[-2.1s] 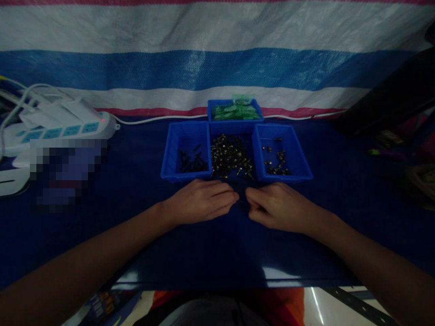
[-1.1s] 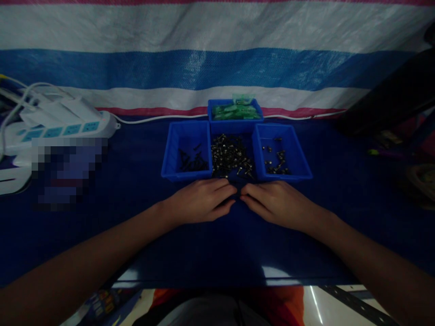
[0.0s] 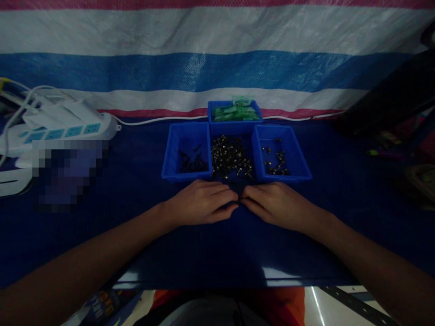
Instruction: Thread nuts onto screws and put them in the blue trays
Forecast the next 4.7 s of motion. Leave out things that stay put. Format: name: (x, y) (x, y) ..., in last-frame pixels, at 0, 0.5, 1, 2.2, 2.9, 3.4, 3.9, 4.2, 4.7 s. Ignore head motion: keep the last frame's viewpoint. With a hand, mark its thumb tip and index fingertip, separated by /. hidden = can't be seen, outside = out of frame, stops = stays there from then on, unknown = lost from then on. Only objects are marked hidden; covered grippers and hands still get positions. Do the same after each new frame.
left hand: (234, 207)/(233, 203) (230, 204)/(229, 201) (233, 205)/(234, 198) (231, 200)/(228, 198) (230, 203)/(224, 204) (228, 203)/(225, 202) (231, 203)/(229, 201) (232, 208)/(234, 202) (231, 204)/(225, 203)
right hand: (246, 202)/(249, 204) (244, 207)/(247, 208) (244, 202)/(247, 205) (245, 203)/(247, 203) (245, 208)/(246, 205) (244, 207)/(242, 199) (243, 207)/(248, 209) stops

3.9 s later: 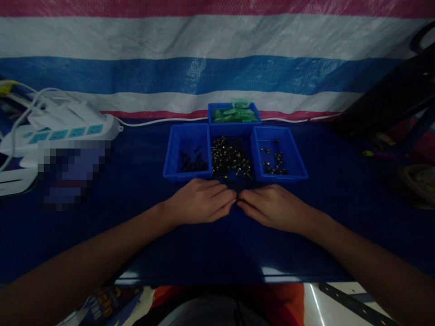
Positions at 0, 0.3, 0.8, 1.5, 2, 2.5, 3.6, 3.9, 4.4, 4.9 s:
right hand: (242, 205)/(247, 207) (243, 206)/(245, 208) (243, 208)/(245, 205) (244, 203)/(243, 201) (244, 204)/(246, 205) (245, 207)/(240, 199) (242, 207)/(235, 203) (242, 203)/(237, 198) (242, 201)/(240, 199) (242, 202)/(245, 203)

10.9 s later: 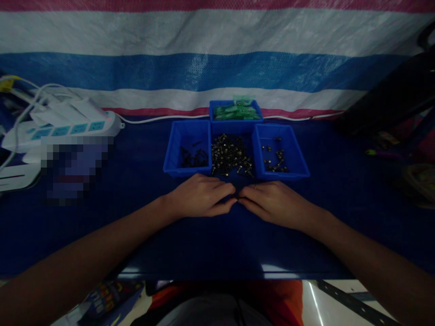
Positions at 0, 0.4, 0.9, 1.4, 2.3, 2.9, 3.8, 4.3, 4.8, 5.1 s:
right hand: (243, 202)/(243, 202) (243, 201)/(245, 201) (244, 198)/(244, 199) (244, 199)/(244, 200) (241, 202)/(244, 202) (243, 199)/(242, 197) (245, 198)/(246, 200) (244, 197)/(241, 193) (243, 198)/(241, 190) (243, 196)/(242, 195)

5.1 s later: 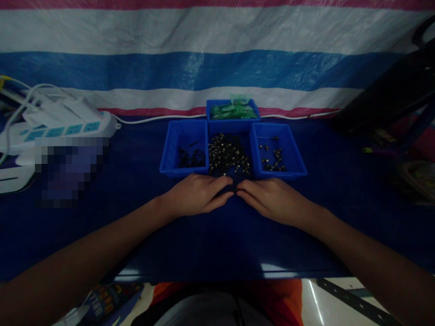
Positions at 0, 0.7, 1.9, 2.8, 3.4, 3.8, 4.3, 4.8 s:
black screw: (235, 188) (235, 190) (240, 197) (236, 196) (236, 193) (238, 195) (235, 192) (234, 195)
left hand: (230, 196)/(229, 188) (230, 196)/(225, 193) (232, 201)/(235, 197) (231, 201)/(228, 199) (231, 199)/(231, 194) (232, 204)/(237, 194) (227, 197)/(228, 194) (227, 200)/(225, 198)
right hand: (241, 196)/(240, 195) (241, 197)/(242, 196) (242, 199)/(246, 201) (240, 201)/(246, 203) (242, 199)/(243, 200) (242, 197)/(245, 199) (242, 197)/(244, 197) (243, 200)/(242, 201)

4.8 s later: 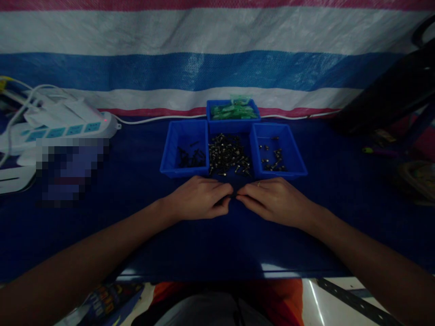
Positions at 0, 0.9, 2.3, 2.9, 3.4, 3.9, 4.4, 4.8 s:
left hand: (227, 200)/(225, 198) (230, 199)/(232, 195) (230, 199)/(226, 199) (233, 199)/(232, 194) (230, 199)/(229, 197) (231, 196)/(227, 192) (233, 203)/(236, 196) (228, 198)/(235, 188)

